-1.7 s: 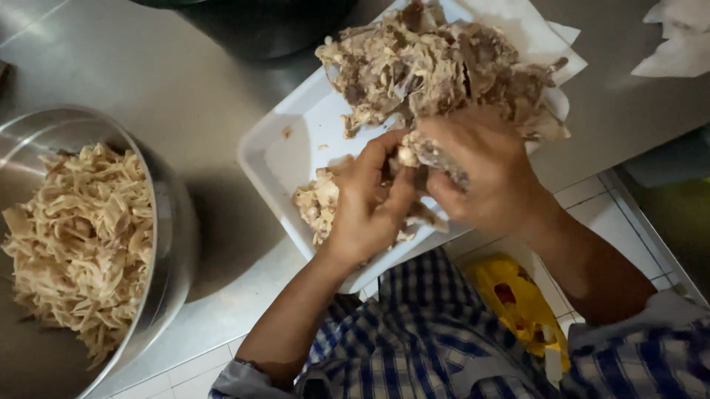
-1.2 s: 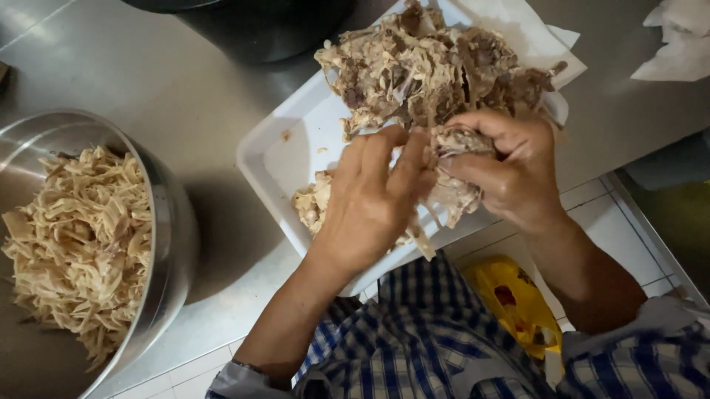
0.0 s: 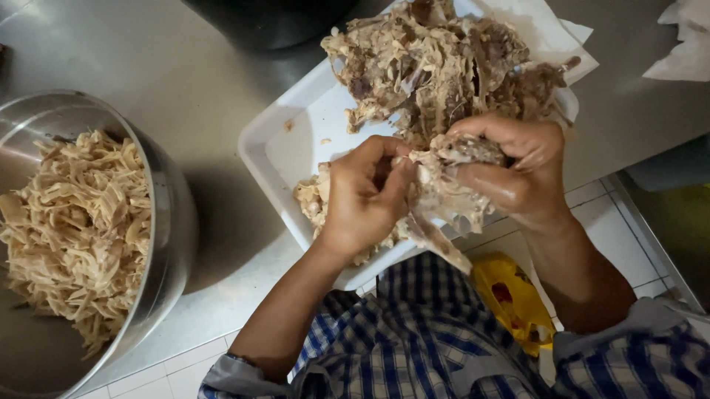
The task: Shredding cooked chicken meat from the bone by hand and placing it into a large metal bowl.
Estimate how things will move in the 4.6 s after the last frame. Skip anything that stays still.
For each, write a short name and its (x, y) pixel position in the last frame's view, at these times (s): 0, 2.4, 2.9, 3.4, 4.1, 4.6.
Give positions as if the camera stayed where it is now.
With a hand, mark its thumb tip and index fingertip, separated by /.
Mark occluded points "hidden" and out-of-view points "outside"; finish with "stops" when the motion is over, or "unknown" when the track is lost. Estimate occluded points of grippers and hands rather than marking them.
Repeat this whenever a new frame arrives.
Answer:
chicken breastbone piece with pointed cartilage: (449, 188) hidden (430, 164) (433, 176) (358, 169) (364, 170)
small shred of chicken meat: (413, 158) (31, 259) (42, 245) (52, 233) (292, 159) (348, 162)
left hand: (408, 161)/(413, 157) (28, 270)/(14, 229) (22, 263)/(8, 255) (54, 229)/(58, 223) (308, 162)/(309, 181) (346, 184)/(348, 114)

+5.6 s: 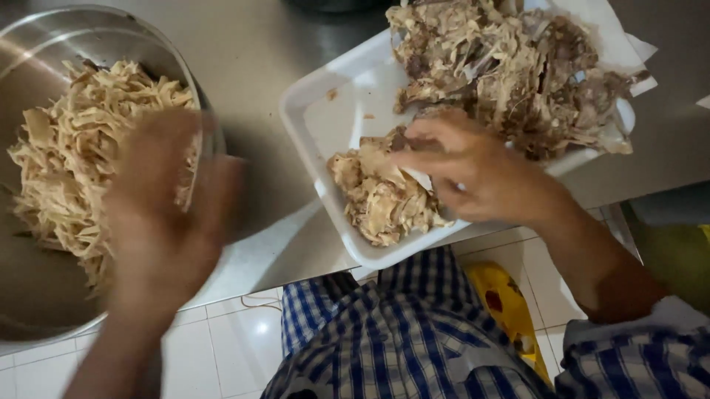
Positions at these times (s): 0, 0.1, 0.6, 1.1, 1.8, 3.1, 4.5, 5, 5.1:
chicken breastbone piece with pointed cartilage: (416, 155) (408, 150) (424, 96) (438, 52) (452, 78) (453, 136) (456, 134) (449, 137) (450, 136)
left hand: (222, 157)/(205, 122) (316, 181)/(317, 149) (368, 178)/(367, 171) (422, 84)/(424, 66) (431, 104)/(435, 80) (431, 124)/(426, 87) (457, 173)/(459, 123) (443, 148)/(454, 114) (443, 148)/(454, 112)
right hand: (435, 171)/(395, 154) (420, 182)/(386, 168) (435, 77)/(429, 66) (470, 34)/outside (482, 85)/(495, 76) (455, 144)/(455, 142) (469, 131)/(478, 110) (444, 169)/(471, 106) (439, 158)/(471, 103)

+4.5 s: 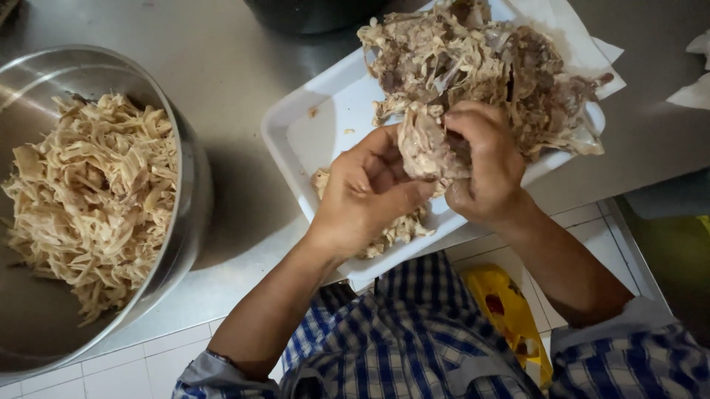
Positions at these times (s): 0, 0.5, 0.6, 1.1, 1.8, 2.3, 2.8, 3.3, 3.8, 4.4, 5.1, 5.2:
chicken breastbone piece with pointed cartilage: (430, 150) (423, 154) (424, 153) (425, 117) (456, 110) (370, 85) (342, 94) (351, 94) stops
long chicken back and neck piece: hidden hidden hidden hidden hidden (465, 112) (462, 115) (463, 115) (473, 98) (489, 118) (471, 108) (488, 98)
left hand: (432, 188)/(432, 141) (418, 165)/(427, 131) (418, 165)/(427, 130) (414, 166)/(424, 145) (438, 173)/(425, 155) (357, 103)/(349, 87) (329, 106)/(312, 102) (441, 120)/(443, 124) (453, 115)/(452, 117) (488, 127)/(479, 107) (474, 126)/(463, 113) (471, 131)/(464, 115)
right hand: (445, 146)/(451, 125) (421, 185)/(444, 122) (417, 173)/(444, 120) (471, 141)/(454, 116) (444, 156)/(455, 177) (497, 121)/(480, 114) (459, 155)/(473, 138) (459, 160)/(466, 130) (458, 145)/(487, 108) (521, 151)/(506, 123) (518, 155)/(511, 117) (520, 157)/(516, 118)

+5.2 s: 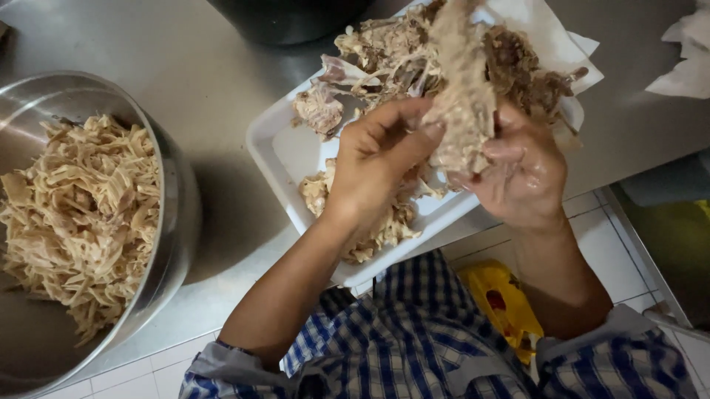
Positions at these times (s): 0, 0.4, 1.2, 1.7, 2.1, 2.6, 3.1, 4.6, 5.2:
long chicken back and neck piece: (461, 98) (479, 95) (476, 153) (474, 158) (440, 107) (436, 112) (419, 133) (341, 93) (337, 97)
chicken rib cage piece: (513, 72) (513, 72) (513, 72) (513, 72) (513, 72) (513, 72) (513, 72) (513, 72) (500, 83)
left hand: (444, 131)/(437, 116) (450, 153)/(442, 139) (434, 152)/(436, 156) (439, 135)/(440, 110) (431, 133)/(436, 113) (432, 136)/(415, 92) (404, 145)/(400, 105) (324, 96)/(326, 68) (355, 99)/(352, 87)
right hand: (500, 154)/(492, 116) (482, 159)/(480, 118) (508, 166)/(525, 128) (479, 179)/(479, 142) (479, 139)/(476, 105) (461, 140)/(461, 110) (472, 148)/(469, 116) (521, 87)/(515, 67) (483, 113)/(500, 101)

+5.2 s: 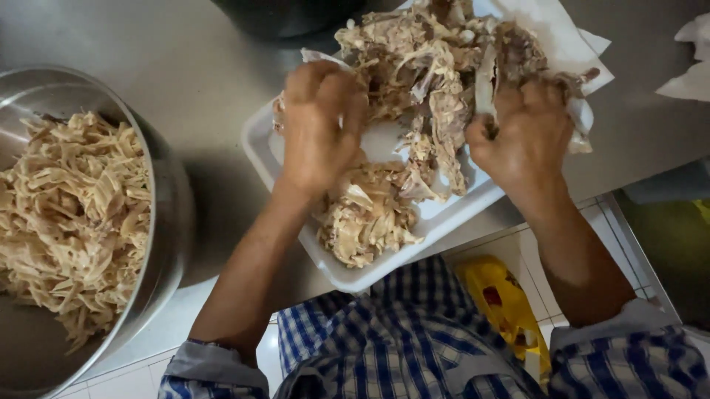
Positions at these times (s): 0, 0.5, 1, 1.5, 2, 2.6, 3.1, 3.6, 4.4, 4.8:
chicken rib cage piece: (508, 83) (515, 84) (513, 68) (490, 76) (501, 52) (467, 85) (462, 97) (469, 93) (474, 100) (469, 114)
left hand: (354, 97)/(352, 83) (455, 133)/(461, 142) (477, 84)/(485, 105) (459, 83)/(453, 90) (463, 88)/(458, 84) (412, 56)/(461, 92) (433, 111)/(424, 32) (448, 120)/(450, 90) (457, 125)/(459, 107) (424, 112)/(431, 75)
right hand: (486, 111)/(504, 98) (535, 86)/(534, 87) (547, 117)/(550, 130) (493, 128)/(499, 109) (509, 104)/(517, 88) (497, 135)/(487, 98) (520, 110)/(499, 101) (503, 113)/(524, 76) (497, 117)/(498, 76) (468, 106)/(463, 103)

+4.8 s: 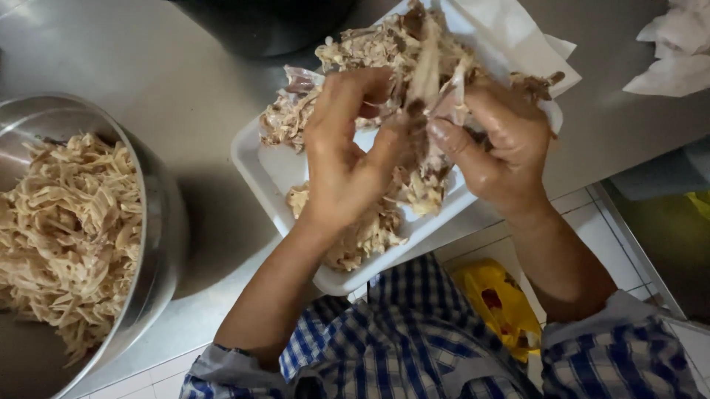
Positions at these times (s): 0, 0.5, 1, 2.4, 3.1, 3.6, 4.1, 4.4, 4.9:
chicken rib cage piece: (433, 122) (422, 145) (459, 147) (415, 169) stops
thin strip of chicken meat: hidden hidden (510, 59) (435, 70) (409, 72) (404, 55) (423, 89) (428, 87) (423, 76)
left hand: (394, 122)/(398, 88) (420, 140)/(428, 89) (415, 93)/(427, 90) (416, 96)/(420, 67) (405, 88)/(415, 75) (399, 81)/(409, 86) (417, 92)/(426, 93) (418, 100)/(420, 115) (400, 103)/(391, 129)
right hand: (437, 114)/(433, 112) (438, 134)/(446, 149) (468, 106)/(471, 91) (413, 106)/(423, 122) (412, 103)/(417, 106) (410, 104)/(419, 101) (413, 83)/(411, 81) (423, 73)/(424, 79) (437, 54)/(434, 63)

